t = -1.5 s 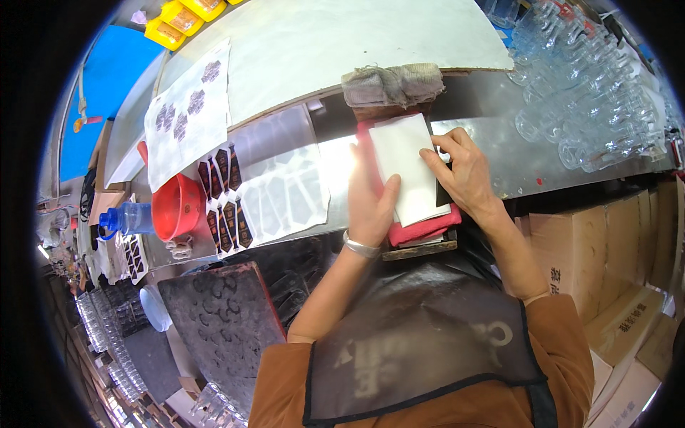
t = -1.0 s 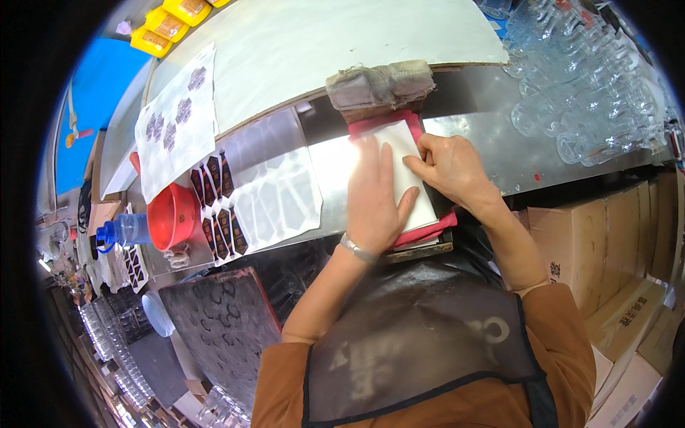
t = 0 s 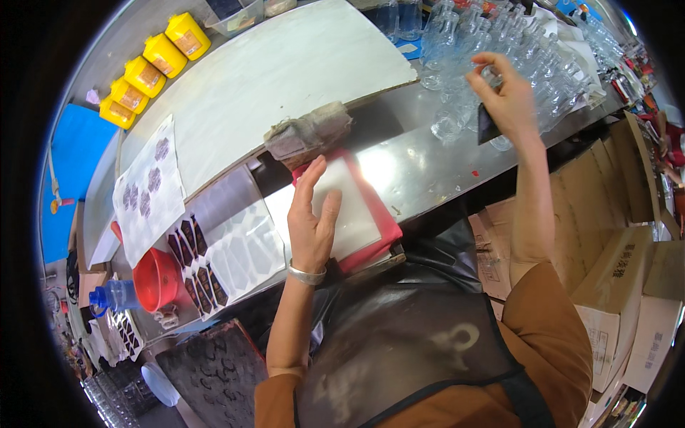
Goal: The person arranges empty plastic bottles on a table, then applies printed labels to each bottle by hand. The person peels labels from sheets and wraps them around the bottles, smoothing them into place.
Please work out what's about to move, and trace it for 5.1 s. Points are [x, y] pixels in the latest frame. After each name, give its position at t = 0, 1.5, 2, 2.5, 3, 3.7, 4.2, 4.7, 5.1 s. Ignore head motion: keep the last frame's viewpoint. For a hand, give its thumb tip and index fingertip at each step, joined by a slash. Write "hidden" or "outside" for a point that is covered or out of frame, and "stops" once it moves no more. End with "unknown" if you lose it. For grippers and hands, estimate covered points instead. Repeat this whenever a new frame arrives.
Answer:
clear empty bottle: [487, 105] [326, 173] stops
black tie-shaped label: [217, 288] [217, 288] [217, 288] [217, 288] [217, 288] [217, 288] [217, 288] [217, 288] [224, 302]
black squeegee card: [488, 125] [437, 182] [441, 183] [436, 181] [433, 183] [433, 187] stops
left hand: [339, 193]/[324, 160] [125, 252]/[122, 256] [154, 270]/[161, 275] [190, 267]/[199, 275] [240, 311]/[214, 295] [211, 176]/[200, 167] [213, 203]/[201, 195] [240, 317]/[220, 305] [230, 318]/[227, 313]
right hand: [470, 72]/[474, 56] [417, 151]/[411, 148] [420, 151]/[414, 149] [417, 149]/[411, 148] [414, 149]/[409, 148] stops

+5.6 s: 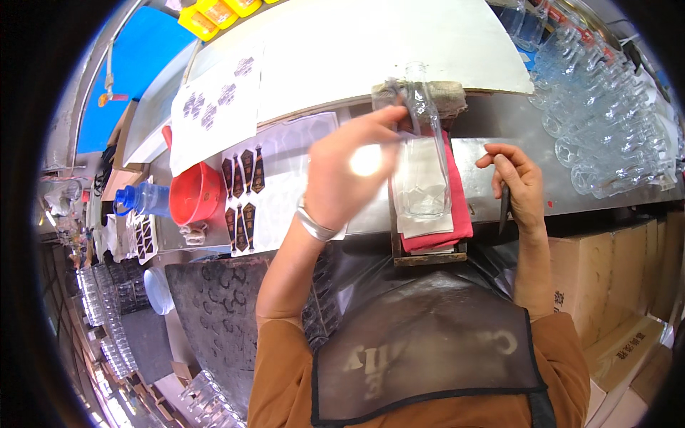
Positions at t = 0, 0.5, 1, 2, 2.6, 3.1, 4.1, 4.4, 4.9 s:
black tie-shaped label: [405, 120] [433, 163] [430, 168] [428, 167] [428, 170] [426, 163] stops
black squeegee card: [504, 208] [470, 177] [456, 174] [453, 178] [451, 178] [468, 236] [460, 235] [460, 234] [466, 232]
left hand: [387, 148]/[386, 144] [434, 200]/[428, 187] [429, 181]/[427, 137] [420, 166]/[417, 123] [420, 162]/[416, 121] [424, 194]/[395, 144] [416, 186]/[398, 144] stops
right hand: [497, 157]/[486, 149] [447, 119]/[436, 122] [425, 120]/[432, 126] [427, 123]/[429, 130] [428, 119]/[429, 127] [440, 186]/[438, 159] [438, 185]/[437, 161] [438, 185]/[437, 162] [447, 176]/[440, 163]

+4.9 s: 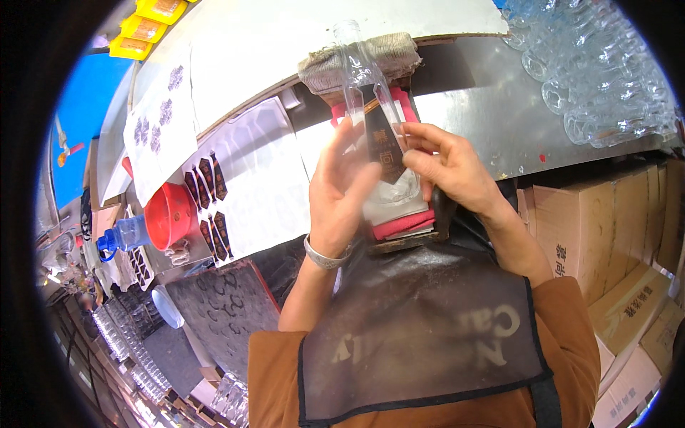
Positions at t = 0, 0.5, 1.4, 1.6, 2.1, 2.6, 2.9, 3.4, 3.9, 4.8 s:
black squeegee card: [443, 209] [399, 116] [429, 130] [420, 132] [419, 132] [421, 133] [435, 79] [402, 52] [395, 51] [381, 67]
left hand: [375, 169]/[346, 120] [377, 170]/[344, 123] [347, 76]/[365, 104] [350, 78]/[365, 101] [345, 75]/[367, 97] [349, 71]/[371, 95] [339, 85]/[371, 96] [354, 86]/[370, 102] [347, 84]/[368, 95] [396, 203]/[333, 119]
right hand: [411, 147]/[403, 130] [400, 104]/[383, 74] [384, 70]/[388, 94] [373, 73]/[386, 94] [371, 70]/[385, 92] [376, 76]/[387, 94] [432, 64]/[422, 46] [402, 48]/[397, 25] [397, 47]/[396, 22] [381, 56]/[359, 33]

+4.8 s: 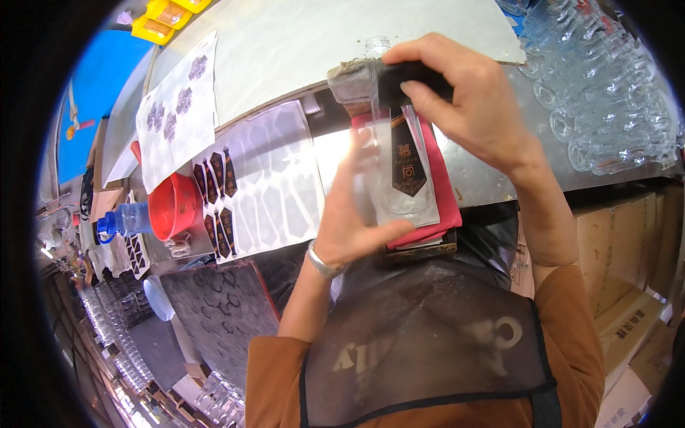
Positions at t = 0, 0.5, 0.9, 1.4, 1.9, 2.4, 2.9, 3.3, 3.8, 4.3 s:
black squeegee card: [412, 85] [405, 95] [421, 86] [442, 240] [438, 209] [431, 175] [423, 139] [412, 73] [450, 99] [460, 217]
left hand: [410, 215]/[357, 129] [407, 214]/[362, 148] [399, 214]/[344, 141] [397, 213]/[354, 146] [408, 214]/[361, 150] [402, 215]/[350, 153] [397, 215]/[341, 152] [403, 214]/[344, 153] [399, 211]/[357, 150] [411, 205]/[351, 130]
right hand: [414, 75]/[396, 50] [412, 117]/[392, 101] [424, 118]/[411, 99] [449, 223]/[438, 216] [414, 226]/[399, 215] [410, 203]/[392, 195] [428, 141]/[410, 122] [415, 86]/[402, 68] [440, 113]/[427, 94] [444, 154]/[417, 169]

